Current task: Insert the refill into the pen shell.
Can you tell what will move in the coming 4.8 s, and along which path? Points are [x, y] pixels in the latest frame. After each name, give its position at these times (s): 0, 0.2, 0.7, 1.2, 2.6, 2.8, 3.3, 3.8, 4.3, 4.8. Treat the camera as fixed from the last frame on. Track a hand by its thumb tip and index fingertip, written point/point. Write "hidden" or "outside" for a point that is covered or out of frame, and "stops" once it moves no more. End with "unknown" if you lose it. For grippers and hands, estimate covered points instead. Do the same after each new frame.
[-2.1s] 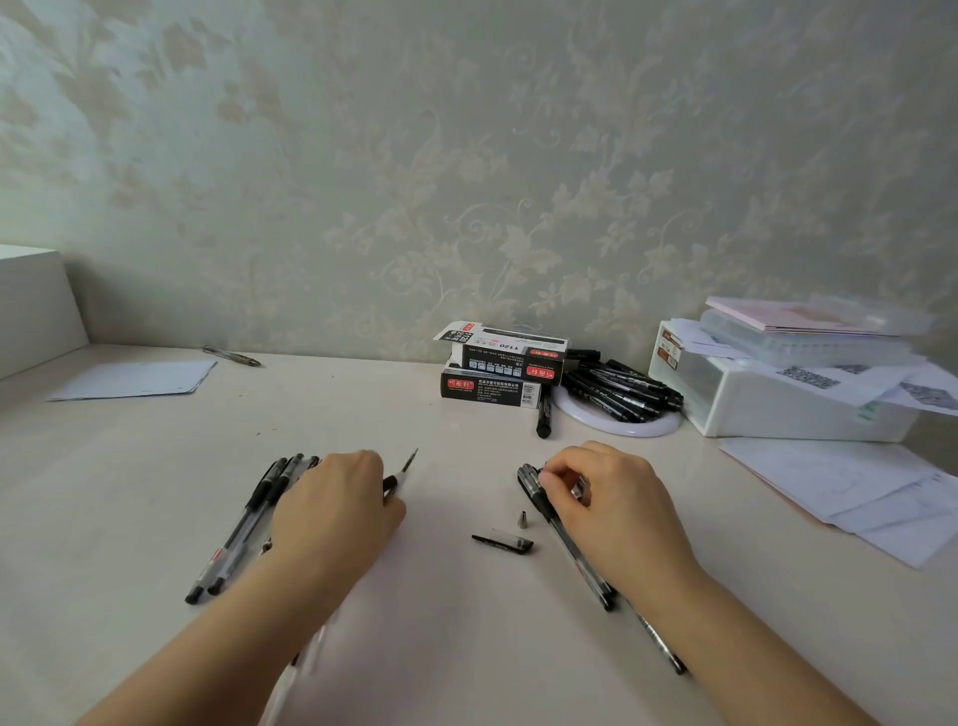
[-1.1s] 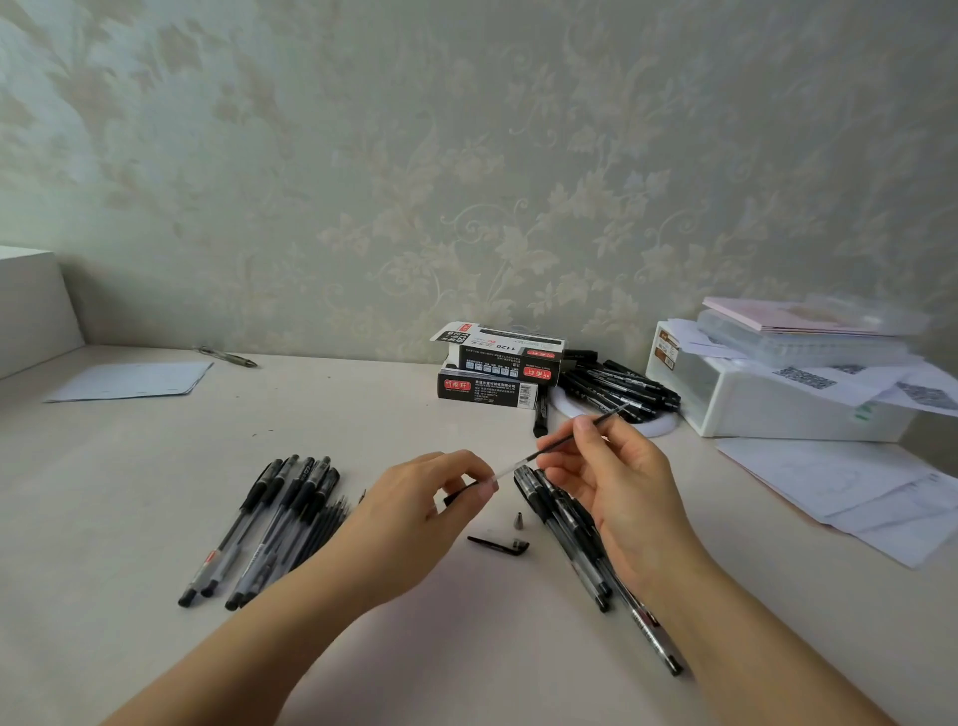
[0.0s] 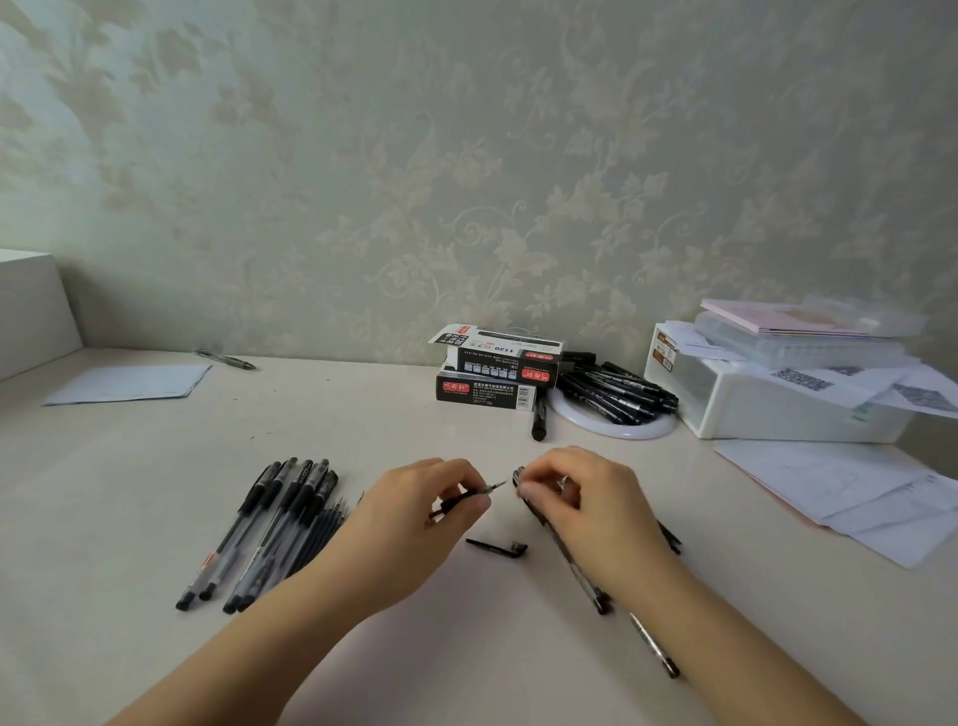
clear pen shell with black grip: [449, 504] [450, 504] [447, 501] [452, 501] [466, 494] [466, 492] [469, 484] [445, 479] [449, 494] [445, 493]
small metal pen tip: [519, 479] [513, 473] [514, 465] [500, 486] [503, 492] [501, 490] [504, 480] [492, 468] [492, 490] [493, 484]
pen cap with black clip: [497, 546] [497, 546] [497, 546] [497, 546] [497, 546] [497, 546] [497, 546] [491, 539] [511, 494] [532, 475]
left hand: [488, 493]/[487, 504] [491, 494]/[492, 503] [489, 488]/[490, 500] [497, 492]/[501, 501] [492, 496]/[500, 497] [492, 496]/[500, 497] [494, 493]/[498, 488] [469, 475]/[479, 474] [480, 492]/[490, 491] [474, 489]/[481, 493]
right hand: [523, 484]/[519, 489] [518, 469]/[512, 465] [518, 461]/[516, 456] [502, 485]/[500, 477] [504, 478]/[507, 504] [502, 477]/[507, 507] [505, 462]/[514, 505] [490, 536]/[500, 529] [505, 499]/[500, 491] [518, 480]/[517, 473]

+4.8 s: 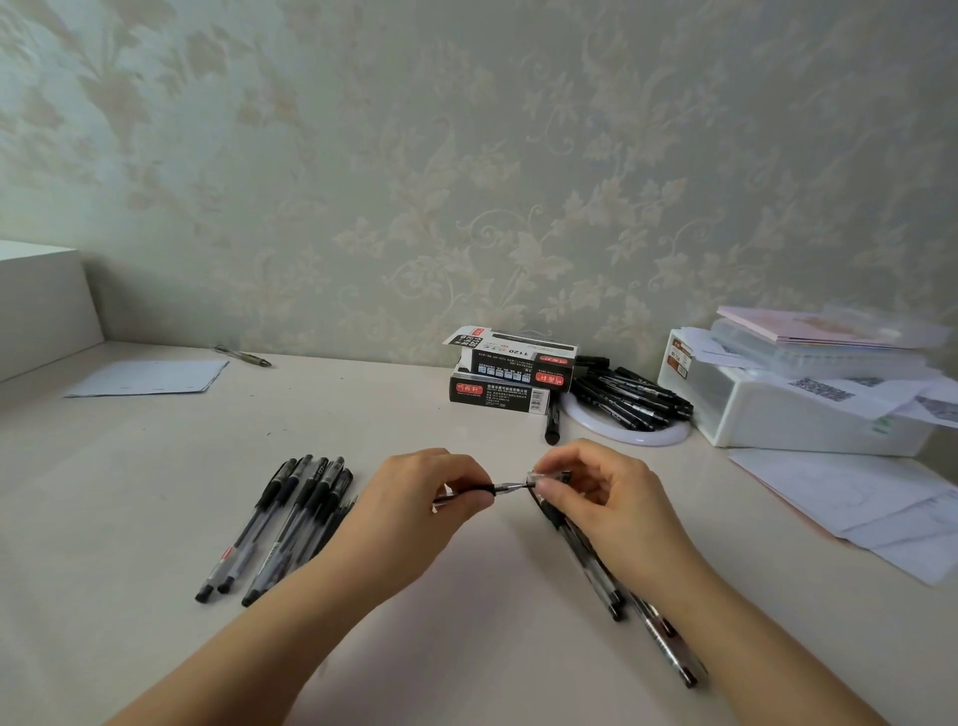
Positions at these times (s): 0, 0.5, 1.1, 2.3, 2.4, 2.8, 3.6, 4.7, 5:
clear pen shell with black grip: [461, 494] [471, 502] [469, 495] [348, 478] [350, 478] hidden hidden hidden hidden
pen cap with black clip: [549, 479] [528, 497] [524, 488] hidden hidden hidden hidden hidden hidden
clear pen shell with black grip: [576, 549] [576, 549] [576, 549] [576, 549] [576, 549] [539, 516] [525, 501] [476, 496] [462, 483]
pen cap with black clip: hidden hidden hidden [535, 484] [535, 484] [517, 493] [521, 427] [509, 461] [505, 472]
left hand: [490, 491]/[497, 496] [503, 501]/[508, 503] [502, 489]/[509, 492] [351, 470]/[346, 459] [352, 472]/[349, 459] [477, 517]/[462, 523] [466, 491]/[437, 510] [512, 483]/[473, 499] [512, 479]/[434, 503]
right hand: [534, 483]/[533, 477] [516, 505]/[513, 493] [511, 498]/[508, 482] [543, 509]/[570, 517] [543, 513]/[566, 518] [534, 511]/[552, 525] [520, 473]/[520, 496] [513, 474]/[512, 496] [520, 463]/[521, 479]

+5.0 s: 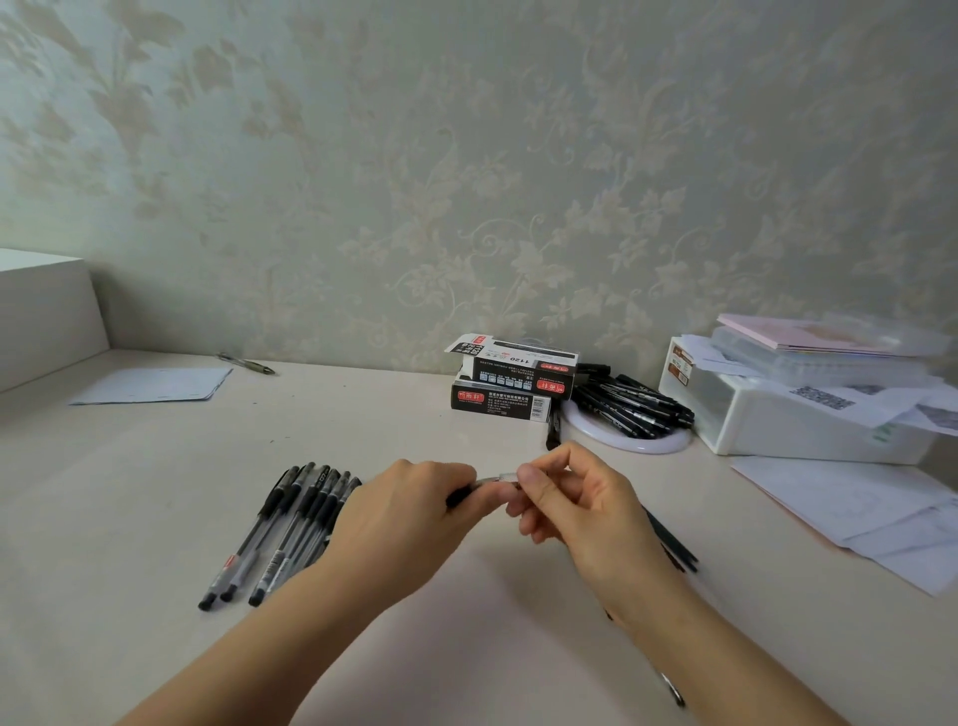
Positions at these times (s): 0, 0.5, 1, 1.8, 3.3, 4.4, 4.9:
clear pen shell with black grip: [463, 493] [468, 508] [480, 513] [479, 503] [485, 502] [432, 485] [419, 484]
pen cap with black clip: [506, 481] [510, 537] stops
small metal pen tip: hidden [504, 496] [512, 504] [520, 494] hidden [523, 551] [523, 551]
thin black ink refill: hidden hidden hidden hidden [508, 489] [620, 453] [617, 491]
left hand: [513, 488]/[436, 511] [487, 496]/[481, 505] [506, 507]/[501, 508] [503, 497]/[504, 511] [489, 499]/[515, 485] [451, 479]/[452, 478] [436, 472]/[435, 485]
right hand: [521, 471]/[522, 487] [513, 543]/[521, 536] [509, 502]/[508, 511] [508, 499]/[508, 489] [508, 539]/[501, 521] [613, 450]/[610, 461] [614, 493]/[619, 502]

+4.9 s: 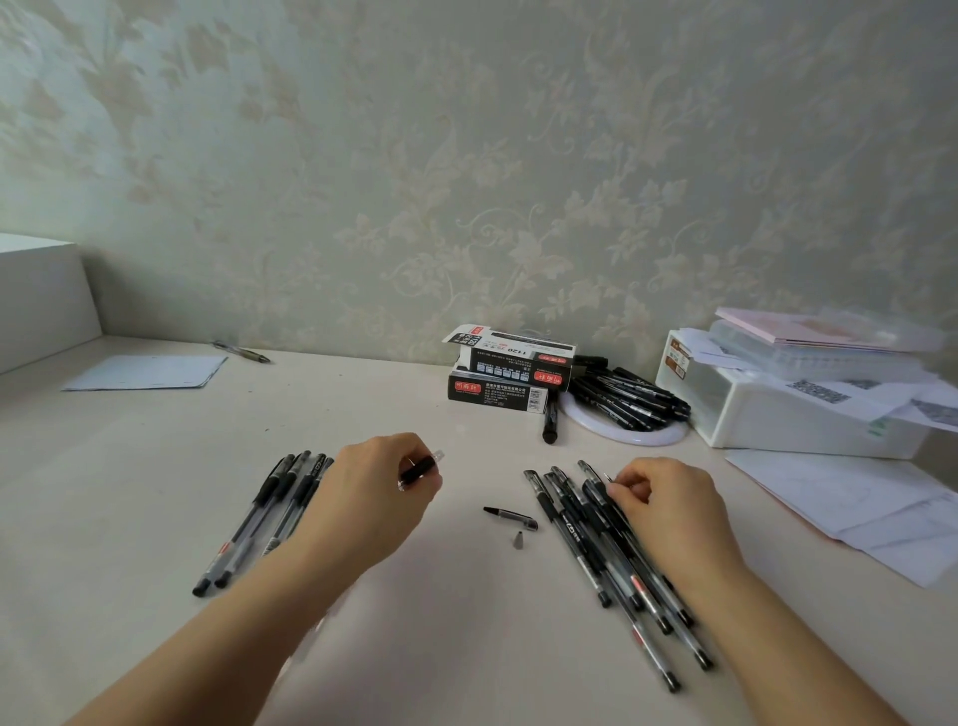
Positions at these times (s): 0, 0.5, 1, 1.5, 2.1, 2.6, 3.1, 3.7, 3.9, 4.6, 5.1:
clear pen shell with black grip: [416, 472] [383, 479] [422, 478] [470, 476] [481, 487] [481, 496] [476, 490] [470, 512] [469, 508] [485, 498] [483, 496]
small metal pen tip: [518, 540] [518, 540] [518, 540] [518, 540] [518, 540] [518, 540] [516, 520] [513, 496] [509, 499] [517, 496] [515, 489]
thin black ink refill: [614, 482] [625, 495] [639, 511] [655, 529] stops
thin black ink refill: hidden [413, 494] [445, 497] [539, 476] [572, 451] [548, 464] [508, 475] hidden hidden hidden hidden
left hand: [432, 462]/[431, 474] [405, 494]/[380, 491] [416, 490]/[412, 492] [513, 491]/[490, 505] [507, 480]/[519, 490] [516, 489]/[520, 499] [495, 486]/[508, 483] [503, 501]/[522, 500] [502, 503]/[517, 500] [511, 500]/[519, 495] [509, 497]/[515, 495]
right hand: [610, 484]/[614, 493] [559, 473]/[557, 481] [547, 482]/[542, 487] [516, 473]/[505, 492] [592, 424]/[571, 445] [545, 441]/[528, 469] [501, 542]/[503, 538] [518, 495]/[514, 487] [511, 505]/[510, 491] [517, 478]/[516, 513] [514, 478]/[519, 510]

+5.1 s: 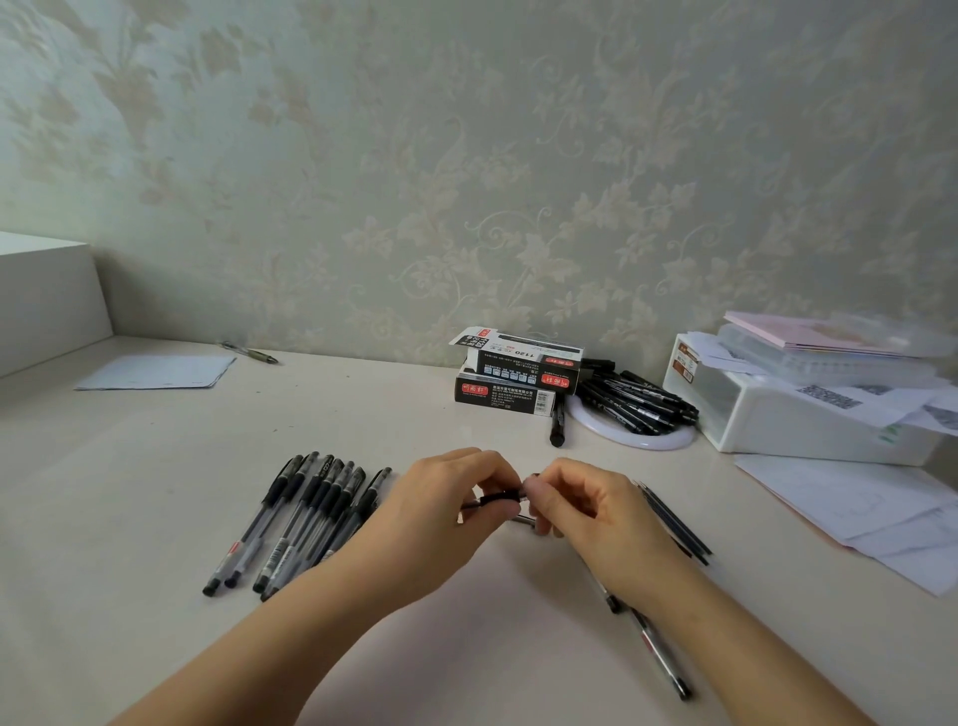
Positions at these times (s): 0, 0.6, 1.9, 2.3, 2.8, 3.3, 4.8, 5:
clear pen shell with black grip: [493, 498] [493, 498] [472, 491] [469, 494] [473, 496] [485, 504] [350, 470] [353, 469]
pen cap with black clip: [524, 519] [524, 519] [516, 526] [523, 494] [524, 491] [516, 505] [356, 460] [359, 460]
left hand: [518, 500]/[524, 498] [522, 502]/[526, 505] [496, 488]/[503, 488] [491, 492]/[511, 482] [499, 496]/[516, 486] [507, 504]/[508, 514] [330, 470]/[331, 465] [338, 460]/[332, 456]
right hand: [523, 481]/[528, 513] [522, 484]/[530, 523] [508, 518]/[504, 509] [531, 494]/[517, 491] [524, 496]/[508, 489] [520, 508]/[512, 498] [542, 490]/[533, 489] [566, 476]/[558, 478]

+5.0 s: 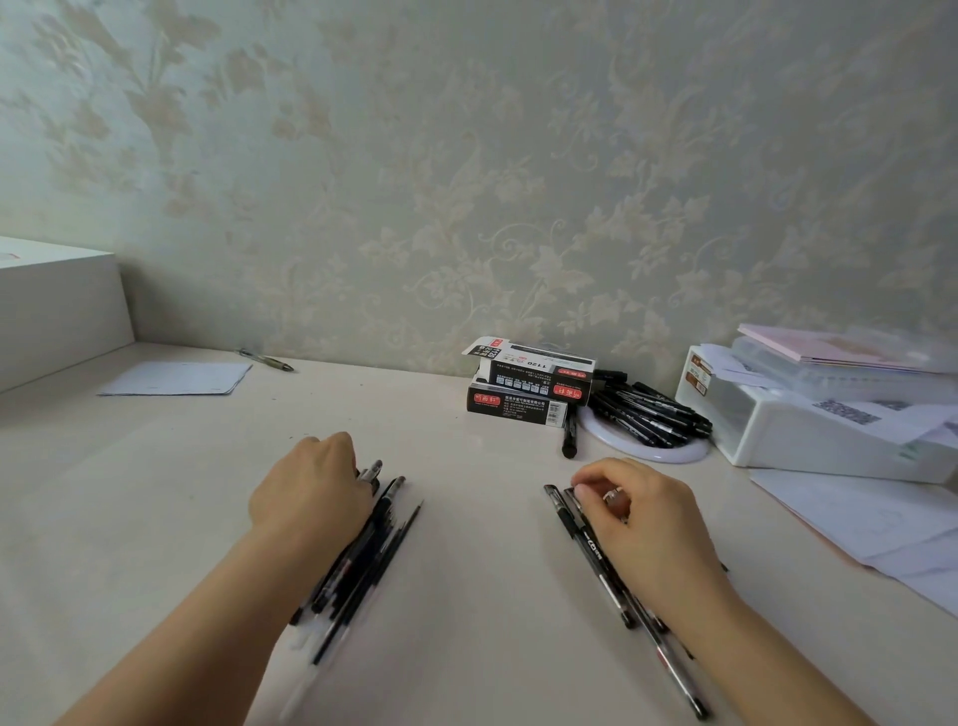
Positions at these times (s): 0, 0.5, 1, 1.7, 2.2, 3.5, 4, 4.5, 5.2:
clear pen shell with black grip: [368, 477] [342, 542] stops
pen cap with black clip: [374, 469] [385, 485] stops
clear pen shell with black grip: [590, 555] [573, 527] [565, 534] [505, 508] [499, 509] [506, 504] [517, 506] [507, 512] [505, 510]
pen cap with black clip: [555, 498] [553, 497] [535, 462] [548, 486] [528, 491] [537, 541] stops
left hand: [354, 469]/[347, 464] [506, 511]/[498, 514] [524, 491]/[514, 509] [524, 501]/[523, 509] [540, 498]/[487, 526] [532, 499]/[515, 505] [524, 494]/[513, 535] [538, 514]/[517, 506] [526, 503]/[516, 518]
right hand: [579, 489]/[571, 490] [560, 524]/[575, 527] [541, 491]/[557, 512] [541, 493]/[530, 492] [535, 481]/[525, 504] [527, 487]/[529, 515] [528, 499]/[525, 506] [531, 496]/[527, 503] [530, 490]/[527, 492]

